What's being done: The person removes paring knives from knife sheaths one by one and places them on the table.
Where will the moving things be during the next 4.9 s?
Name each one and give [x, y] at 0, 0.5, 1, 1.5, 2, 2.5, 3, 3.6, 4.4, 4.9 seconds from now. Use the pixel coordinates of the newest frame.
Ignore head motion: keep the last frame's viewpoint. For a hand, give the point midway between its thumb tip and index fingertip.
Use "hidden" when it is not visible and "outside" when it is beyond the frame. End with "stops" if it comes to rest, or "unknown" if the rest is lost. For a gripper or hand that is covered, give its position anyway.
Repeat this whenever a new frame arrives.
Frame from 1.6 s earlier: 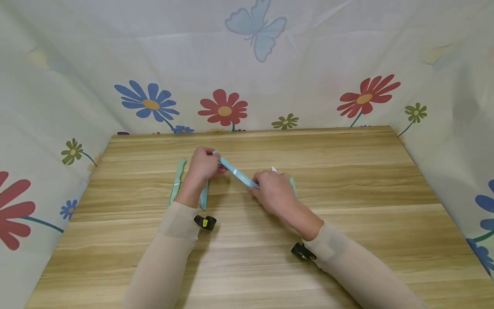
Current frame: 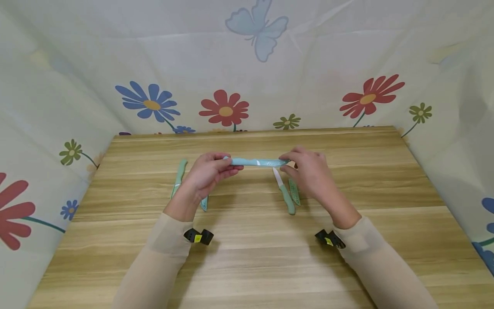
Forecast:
blue paring knife: [247, 162] [248, 162] [250, 164] [251, 164] [250, 164] [252, 164] [253, 164] [253, 164] [257, 167] [258, 168]
left hand: [228, 158] [227, 159] [228, 161] [229, 160] [243, 161] [244, 163] [243, 165] [242, 164] [247, 166] [247, 167]
right hand: [274, 165] [275, 163] [276, 164] [277, 165] [276, 165] [276, 165] [276, 165] [273, 164] [264, 168] [264, 169]

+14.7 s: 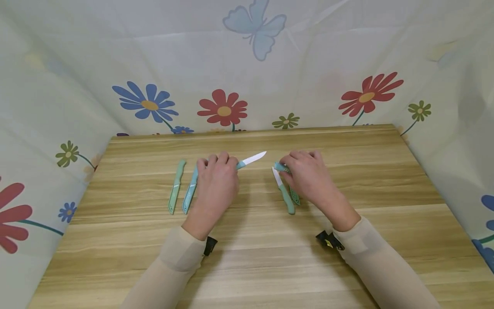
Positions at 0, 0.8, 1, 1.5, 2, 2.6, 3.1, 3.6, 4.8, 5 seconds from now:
blue paring knife: [242, 164] [243, 170] [245, 173] [252, 178] [255, 179] [258, 180] [259, 182] [260, 182] [262, 187] [262, 188]
blue knife sheath: [280, 167] [277, 174] [276, 176] [271, 179] [269, 181] [269, 182] [268, 183] [268, 185] [272, 194] [273, 194]
left hand: [229, 167] [232, 178] [235, 180] [242, 184] [246, 186] [250, 189] stops
right hand: [274, 169] [271, 178] [271, 178] [269, 184] [267, 185] [266, 187] [265, 189] [265, 187] [265, 185] [266, 181]

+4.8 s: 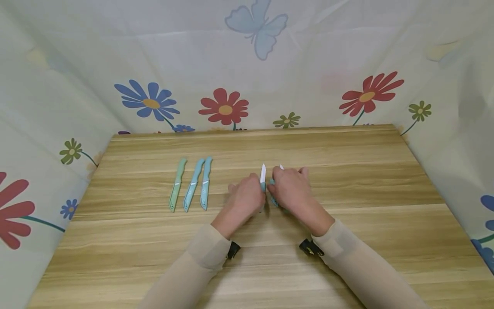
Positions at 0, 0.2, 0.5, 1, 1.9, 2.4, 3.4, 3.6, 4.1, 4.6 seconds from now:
blue paring knife: [262, 185] [262, 186] [266, 198] stops
blue paring knife with sheath: [206, 183] [206, 183] [206, 183] [206, 183] [206, 183] [206, 183] [211, 190] [211, 189] [214, 187] [215, 189]
left hand: [256, 188] [253, 187] [251, 181] [233, 173] [204, 164] stops
right hand: [266, 184] [267, 180] [266, 176] [263, 177] [254, 181] [252, 182] [242, 185] [238, 186] [235, 187] [230, 191]

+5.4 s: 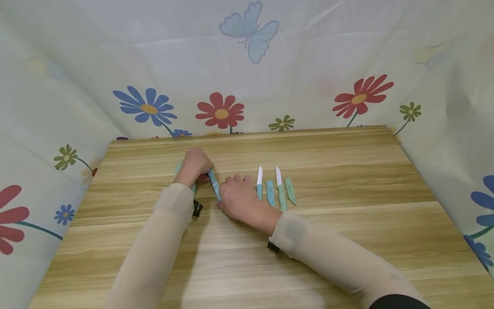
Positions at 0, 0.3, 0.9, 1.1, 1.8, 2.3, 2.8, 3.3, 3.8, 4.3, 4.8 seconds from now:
blue paring knife with sheath: [214, 183] [214, 183] [214, 182] [214, 181] [215, 180] [216, 178] [219, 175] [225, 169] [231, 164] [240, 159] [245, 156]
left hand: [203, 168] [204, 168] [204, 168] [204, 168] [203, 166] [203, 164] [208, 160] [209, 153] [209, 149] [215, 150] [219, 150]
right hand: [219, 201] [219, 201] [220, 201] [220, 201] [224, 198] [224, 197] [227, 193] [236, 185] [247, 176] [257, 168] [265, 162]

